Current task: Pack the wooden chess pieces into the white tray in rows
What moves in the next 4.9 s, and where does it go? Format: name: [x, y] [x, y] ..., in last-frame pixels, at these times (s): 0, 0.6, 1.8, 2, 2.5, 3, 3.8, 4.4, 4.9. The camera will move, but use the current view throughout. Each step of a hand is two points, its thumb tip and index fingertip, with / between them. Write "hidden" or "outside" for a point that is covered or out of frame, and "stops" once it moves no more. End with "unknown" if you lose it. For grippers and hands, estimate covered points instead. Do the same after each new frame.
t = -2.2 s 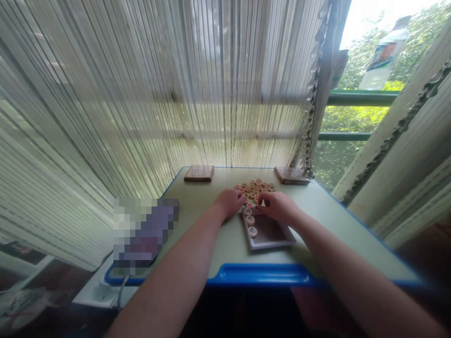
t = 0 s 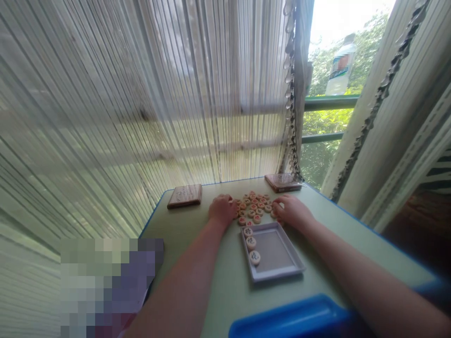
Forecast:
left hand: [235, 200]/[231, 202] [243, 207]/[242, 208] [225, 199]/[226, 202] [229, 202]/[229, 205] [232, 204]/[231, 207] [234, 207]/[232, 210] [236, 209]/[237, 208] [251, 208]/[246, 216] [235, 213]/[243, 213]
right hand: [276, 203]/[273, 205] [271, 204]/[271, 200] [282, 210]/[278, 205] [276, 211]/[273, 206] [279, 211]/[269, 210] [271, 212]/[263, 211] [269, 214]/[263, 213] [268, 211]/[264, 209] [268, 208]/[266, 208]

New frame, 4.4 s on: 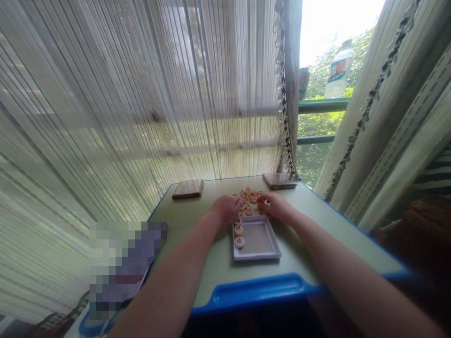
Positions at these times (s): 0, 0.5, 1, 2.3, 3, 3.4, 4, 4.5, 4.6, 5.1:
left hand: [243, 200]/[239, 208] [229, 205]/[237, 205] [235, 209]/[239, 203] [237, 208]/[235, 204] [234, 208]/[240, 204] [238, 209]/[236, 207] [228, 209]/[231, 203] [230, 208]/[232, 204] [231, 207]/[231, 204] [232, 203]/[232, 203]
right hand: [259, 205]/[256, 203] [259, 202]/[258, 202] [262, 202]/[261, 204] [268, 199]/[263, 196] [266, 200]/[267, 199] [270, 200]/[266, 200] [268, 202]/[263, 201] [262, 201]/[264, 202] [263, 200]/[264, 200] [262, 200]/[261, 194]

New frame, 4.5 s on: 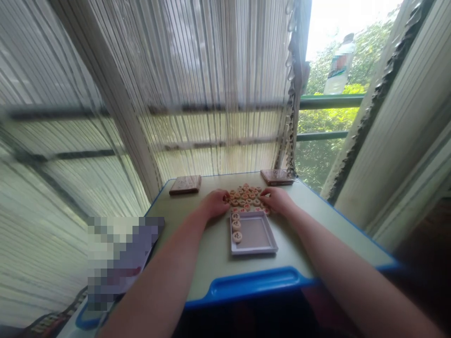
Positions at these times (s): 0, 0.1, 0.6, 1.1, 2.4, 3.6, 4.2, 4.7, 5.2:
round wooden chess piece: hidden hidden hidden hidden hidden [243, 199] [242, 202] [250, 227] [238, 240]
left hand: [228, 204]/[230, 200] [228, 203]/[229, 200] [229, 199]/[229, 200] [228, 200]/[228, 201] [238, 203]/[239, 199] [246, 199]/[245, 200] [242, 200]/[243, 201] [228, 192]/[221, 200] [217, 187]/[218, 195]
right hand: [260, 197]/[261, 198] [260, 197]/[261, 196] [259, 196]/[259, 191] [258, 194]/[259, 193] [253, 193]/[250, 191] [245, 205]/[242, 200] [245, 207]/[243, 202] [254, 231]/[252, 227] [243, 237]/[240, 229]

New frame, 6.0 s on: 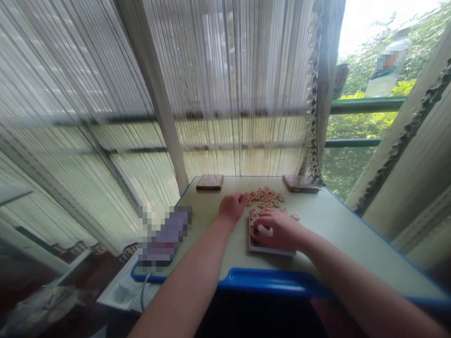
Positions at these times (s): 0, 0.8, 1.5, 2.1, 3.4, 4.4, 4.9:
round wooden chess piece with black character: hidden hidden hidden hidden [260, 191] [265, 201] [266, 232]
left hand: [247, 194]/[243, 204] [250, 195]/[247, 203] [250, 197]/[247, 204] [251, 197]/[248, 203] [240, 196]/[238, 195] [248, 196]/[248, 200] [247, 198]/[247, 201]
right hand: [257, 237]/[253, 232] [259, 236]/[256, 233] [267, 231]/[265, 235] [270, 216]/[265, 215] [259, 190]/[257, 190] [266, 202]/[263, 201] [269, 229]/[265, 228]

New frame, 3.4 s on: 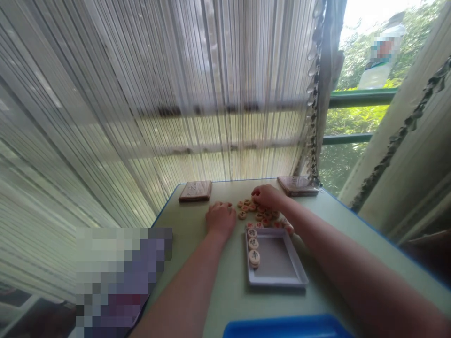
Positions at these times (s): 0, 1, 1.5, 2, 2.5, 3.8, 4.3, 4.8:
round wooden chess piece with black character: [254, 198] [264, 216] [269, 256] [267, 262] [267, 271] [258, 271] [256, 269] [254, 269]
left hand: [233, 208]/[231, 206] [243, 211]/[244, 215] [243, 214]/[242, 216] [241, 216]/[239, 219] [233, 212]/[231, 216] [231, 211]/[230, 214] [232, 211]/[230, 214] [235, 214]/[232, 217]
right hand: [254, 198]/[251, 197] [268, 220]/[263, 218] [275, 256]/[269, 254] [276, 269]/[268, 264] [279, 280]/[271, 285] [279, 293]/[264, 292] [276, 291]/[261, 293] [268, 290]/[266, 280]

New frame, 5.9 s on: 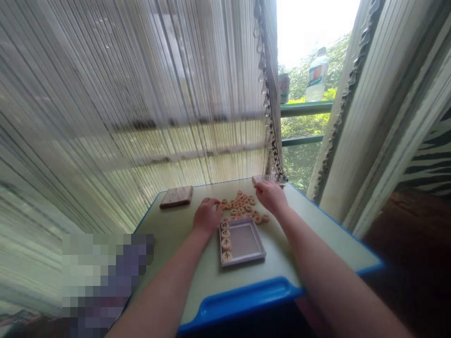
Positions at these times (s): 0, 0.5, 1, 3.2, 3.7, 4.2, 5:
left hand: [220, 205]/[221, 204] [237, 192]/[238, 192] [234, 193]/[235, 195] unknown
right hand: [259, 190]/[255, 188] [251, 201]/[255, 196] [256, 202]/[256, 199] [258, 194]/[262, 196] unknown

